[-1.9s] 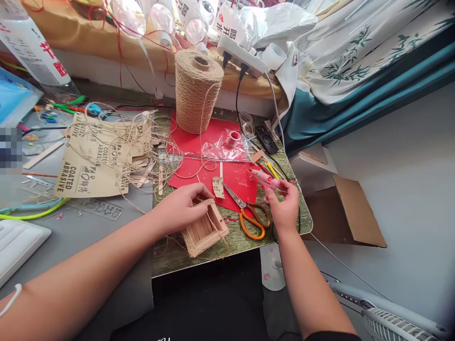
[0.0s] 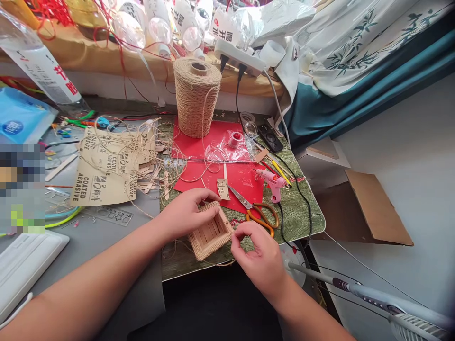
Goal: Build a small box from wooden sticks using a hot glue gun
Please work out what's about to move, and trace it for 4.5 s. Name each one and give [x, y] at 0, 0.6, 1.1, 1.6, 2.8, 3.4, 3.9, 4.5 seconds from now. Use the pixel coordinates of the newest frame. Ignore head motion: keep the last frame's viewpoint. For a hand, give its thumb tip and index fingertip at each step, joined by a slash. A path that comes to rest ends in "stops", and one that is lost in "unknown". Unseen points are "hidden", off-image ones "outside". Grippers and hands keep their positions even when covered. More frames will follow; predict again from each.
right hand: [239, 236]/[235, 240] [239, 235]/[236, 240] [235, 237]/[221, 227] [233, 238]/[217, 215] [233, 240]/[221, 226] [236, 250]/[229, 250] stops

